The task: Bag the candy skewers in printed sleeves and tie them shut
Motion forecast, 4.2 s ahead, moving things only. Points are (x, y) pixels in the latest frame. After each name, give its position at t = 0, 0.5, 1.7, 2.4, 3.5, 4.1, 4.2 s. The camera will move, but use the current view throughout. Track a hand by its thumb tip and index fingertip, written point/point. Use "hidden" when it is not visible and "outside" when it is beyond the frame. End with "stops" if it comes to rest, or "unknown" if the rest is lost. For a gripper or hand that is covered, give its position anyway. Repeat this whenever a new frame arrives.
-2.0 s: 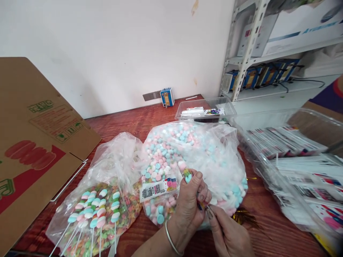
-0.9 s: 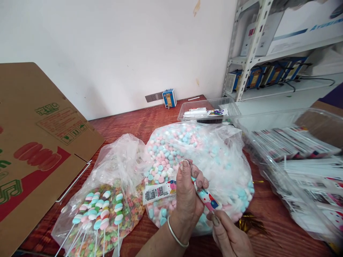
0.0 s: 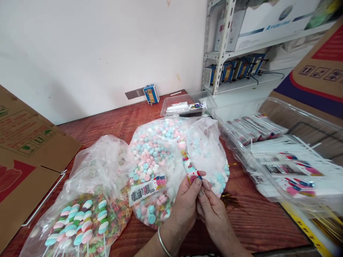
candy skewer in printed sleeve: (188, 163) (190, 165) (186, 163) (192, 166) (210, 174) (197, 163) (193, 161)
left hand: (197, 177)/(201, 173) (202, 183)/(206, 180) (194, 179)/(196, 181) (196, 183)/(197, 187) (205, 185)/(205, 191) (195, 179)/(196, 185) (192, 176)/(194, 184)
right hand: (197, 191)/(191, 192) (198, 191)/(191, 195) (198, 191)/(195, 199) (197, 191)/(196, 195) (212, 166)/(205, 164) (202, 173)/(195, 172) (199, 178)/(197, 178)

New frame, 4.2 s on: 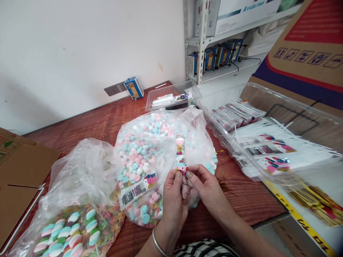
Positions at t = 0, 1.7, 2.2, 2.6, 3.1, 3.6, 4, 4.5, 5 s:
candy skewer in printed sleeve: (181, 155) (161, 174) (161, 175) (159, 170) (162, 168) (165, 156) (164, 159) (163, 160) (169, 177)
left hand: (181, 171)/(183, 178) (155, 154)/(156, 153) (163, 161)/(165, 164) (154, 157)/(162, 169) (156, 158)/(164, 168) (172, 170)/(178, 161) (176, 170)/(181, 168) (178, 169)/(182, 166) (191, 199)/(191, 196)

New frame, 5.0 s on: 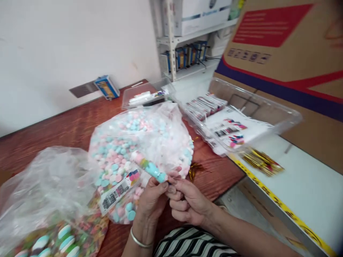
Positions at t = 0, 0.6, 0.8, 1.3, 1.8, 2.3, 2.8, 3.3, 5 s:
candy skewer in printed sleeve: (150, 167) (157, 179) (169, 177) (194, 178) (198, 165) (188, 156) (194, 160) (189, 156) (208, 219)
left hand: (171, 182)/(172, 180) (168, 190)/(169, 190) (170, 187)/(171, 194) (173, 184)/(181, 187) (185, 179)/(188, 174) (186, 175)/(182, 173) (182, 177)/(183, 173) (179, 173)/(181, 173) (203, 211)/(204, 183)
right hand: (171, 179)/(173, 189) (212, 174)/(212, 176) (213, 178)/(213, 183) (212, 171)/(213, 177) (192, 182)/(192, 189) (189, 174)/(189, 177) (190, 176)/(189, 183) (183, 176)/(182, 178) (180, 186)/(177, 191)

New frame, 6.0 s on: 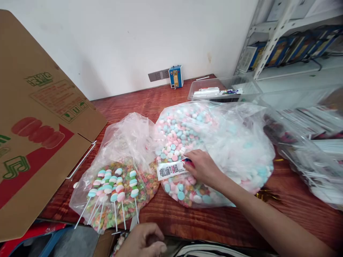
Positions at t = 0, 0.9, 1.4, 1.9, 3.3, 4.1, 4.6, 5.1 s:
printed plastic sleeve: (175, 168) (184, 182) (175, 192) (170, 183) (151, 199) (115, 205) (151, 175) (163, 177)
blue, white and green candy skewer: (133, 183) (133, 183) (133, 183) (133, 183) (133, 183) (149, 188) (183, 181) (194, 188)
left hand: (168, 241)/(165, 243) (187, 176)/(192, 169) (180, 182)/(179, 180) (169, 176)/(168, 175) (153, 191)/(155, 196) (108, 199)/(112, 204) (158, 164)/(156, 166) (169, 168)/(166, 173)
right hand: (188, 163)/(187, 160) (196, 172)/(197, 177) (189, 184)/(192, 188) (199, 180)/(190, 179) (187, 187)/(180, 182) (166, 202)/(174, 216) (204, 201)/(208, 215) (218, 205)/(225, 218)

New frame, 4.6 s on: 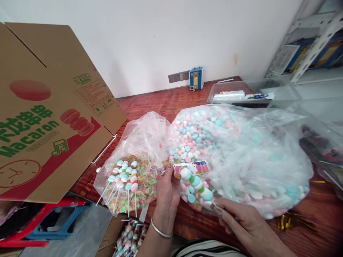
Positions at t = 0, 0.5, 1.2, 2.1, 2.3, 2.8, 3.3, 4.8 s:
printed plastic sleeve: (165, 171) (176, 175) (187, 166) (198, 162) (195, 158) (204, 155) (206, 157) (209, 145)
blue, white and green candy skewer: (196, 183) (207, 192) (207, 184) (214, 181) (216, 177) (223, 174) (224, 172) (224, 163)
left hand: (172, 162)/(170, 163) (183, 168)/(180, 172) (194, 156)/(193, 162) (205, 162)/(211, 167) (205, 160)/(206, 158) (210, 161)/(214, 155) (206, 143)/(212, 146) (215, 142)/(220, 148)
right hand: (217, 208)/(219, 224) (232, 215)/(239, 231) (224, 203)/(225, 216) (227, 199)/(226, 212) (230, 197)/(227, 206) (236, 194)/(233, 201) (241, 195)/(236, 193) (243, 187)/(239, 196)

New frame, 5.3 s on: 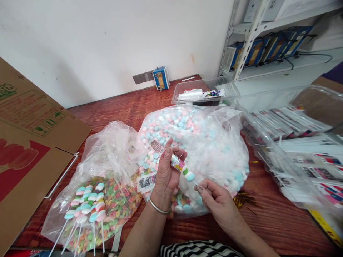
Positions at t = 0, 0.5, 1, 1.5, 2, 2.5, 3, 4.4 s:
printed plastic sleeve: (168, 155) (174, 156) (176, 157) (178, 156) (178, 160) (177, 159) (181, 159) (186, 159)
blue, white and green candy skewer: (183, 168) (185, 165) (185, 165) (186, 167) (183, 165) (184, 166) (187, 167) (191, 166)
left hand: (172, 147)/(172, 141) (182, 152)/(187, 148) (184, 152)/(189, 151) (185, 153)/(190, 155) (172, 145)/(178, 142) (165, 146)/(178, 147) (185, 153)/(192, 153) (189, 154)/(195, 155)
right hand: (198, 186)/(199, 197) (203, 185)/(199, 190) (200, 184)/(196, 185) (201, 182)/(199, 192) (200, 179)/(194, 188) (203, 189)/(194, 183) (202, 183)/(202, 195) (206, 181)/(201, 180)

